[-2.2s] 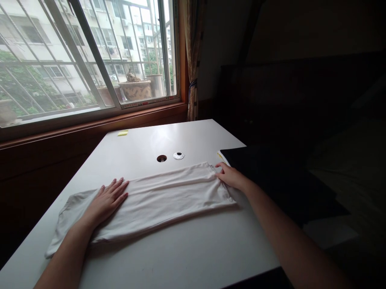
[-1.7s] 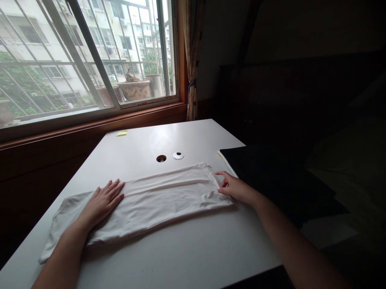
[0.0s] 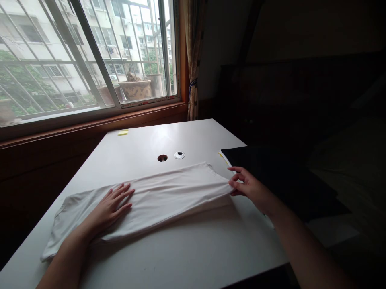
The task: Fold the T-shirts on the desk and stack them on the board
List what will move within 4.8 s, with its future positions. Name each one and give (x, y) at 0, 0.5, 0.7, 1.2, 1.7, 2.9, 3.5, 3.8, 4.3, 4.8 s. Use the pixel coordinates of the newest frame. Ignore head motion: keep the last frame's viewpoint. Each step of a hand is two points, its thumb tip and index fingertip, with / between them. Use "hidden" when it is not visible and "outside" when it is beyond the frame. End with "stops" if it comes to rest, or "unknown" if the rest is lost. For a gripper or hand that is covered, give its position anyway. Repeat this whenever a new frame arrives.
right hand: (229, 180)/(227, 170) (228, 191)/(225, 181) (224, 180)/(223, 175) (204, 166)/(207, 168) (205, 159)/(207, 161) (175, 177)/(174, 167) (209, 175)/(211, 165) (180, 178)/(181, 166) (181, 172)/(184, 162) (199, 167)/(201, 158)

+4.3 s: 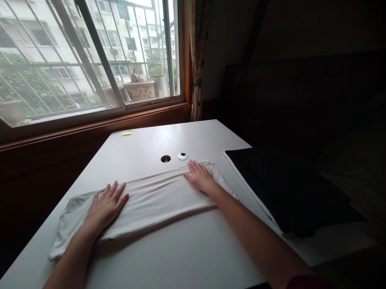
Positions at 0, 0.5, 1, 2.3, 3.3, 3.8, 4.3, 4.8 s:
white T-shirt: (149, 203) (152, 202) (152, 202) (159, 201) (162, 198) stops
left hand: (125, 196)/(124, 184) (121, 195)/(121, 185) (143, 200)/(144, 186) (116, 196)/(114, 186) (139, 198)/(139, 184) (133, 196)/(133, 184) (110, 195)/(108, 186) (115, 195)/(113, 186)
right hand: (185, 174)/(188, 163) (202, 168)/(205, 160) (186, 182)/(183, 171) (204, 171)/(206, 162) (183, 185)/(183, 172) (194, 176)/(196, 165) (208, 168)/(212, 159) (209, 167)/(213, 159)

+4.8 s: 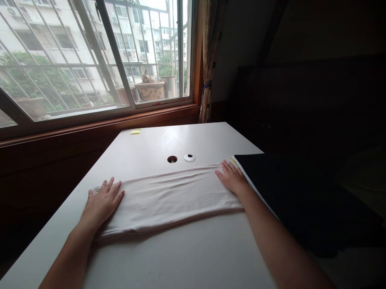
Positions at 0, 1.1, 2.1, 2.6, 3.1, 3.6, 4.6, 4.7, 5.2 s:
white T-shirt: (167, 201) (166, 198) (165, 197) (165, 197) (165, 198) (164, 198) (158, 198) (158, 198) (166, 196)
left hand: (122, 191)/(121, 182) (142, 198)/(144, 184) (142, 197)/(145, 184) unknown
right hand: (216, 171)/(221, 163) (199, 180)/(200, 169) (189, 187)/(188, 175) (210, 173)/(213, 165) (217, 171)/(218, 164) (217, 171)/(218, 164) (209, 176)/(206, 170) (209, 175)/(206, 170) (206, 173)/(202, 174)

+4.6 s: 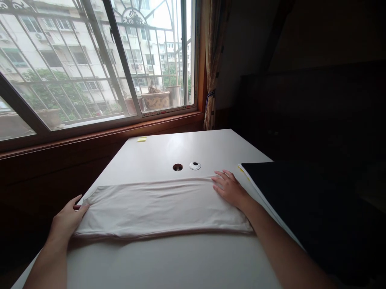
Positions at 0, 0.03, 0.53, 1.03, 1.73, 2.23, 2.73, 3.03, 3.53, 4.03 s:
white T-shirt: (164, 208) (164, 208) (172, 206) (193, 208) (188, 206) (183, 200) (185, 201) (185, 200) (186, 200) (195, 200)
left hand: (89, 201)/(80, 196) (89, 201)/(81, 196) (115, 178)/(115, 164) (236, 256)/(252, 230) (160, 220)/(173, 211) (158, 219)/(166, 204) (164, 215)/(174, 204) (172, 221)/(180, 215) (173, 220)/(179, 212) (174, 201)/(180, 195)

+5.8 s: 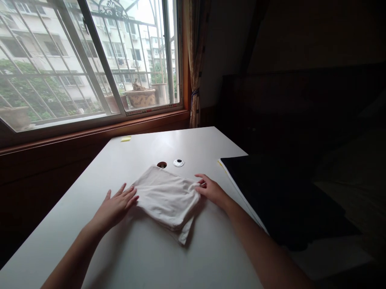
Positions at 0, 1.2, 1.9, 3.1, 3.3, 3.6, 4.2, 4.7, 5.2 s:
white T-shirt: (169, 199) (160, 201) (165, 203) (167, 212) (167, 213) (167, 211) (161, 212) (169, 210) (168, 229)
left hand: (137, 199)/(139, 192) (150, 218)/(157, 216) (136, 189)/(138, 188) (169, 215)/(171, 199) (160, 214)/(159, 195) (160, 213)/(156, 196) (157, 200)/(151, 197) (161, 204)/(162, 189) (166, 208)/(165, 194)
right hand: (197, 189)/(195, 177) (188, 181)/(187, 176) (182, 159)/(183, 154) (182, 212)/(174, 202) (185, 211)/(180, 195) (199, 190)/(193, 181) (191, 229)/(190, 228) (210, 189)/(203, 189) (187, 208)/(181, 198)

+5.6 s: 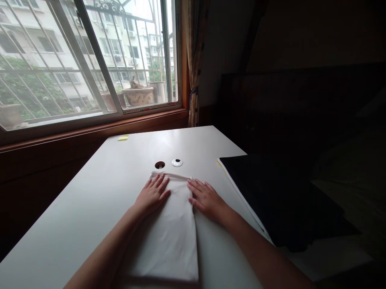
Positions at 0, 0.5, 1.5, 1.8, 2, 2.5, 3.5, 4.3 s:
white T-shirt: (165, 230) (172, 229) (171, 224) (170, 222) (171, 221) (170, 217) (182, 222) (183, 223)
left hand: (171, 191)/(170, 178) (165, 194)/(161, 181) (148, 184)/(145, 176) (145, 184)/(141, 176) (144, 184)/(143, 175) (165, 194)/(168, 183) (160, 191)/(158, 179) (183, 212)/(188, 195)
right hand: (190, 200)/(186, 185) (184, 213)/(176, 197) (192, 201)/(188, 188) (193, 200)/(189, 188) (192, 203)/(188, 192) (192, 208)/(189, 194) (200, 193)/(199, 183) (202, 192)/(199, 184)

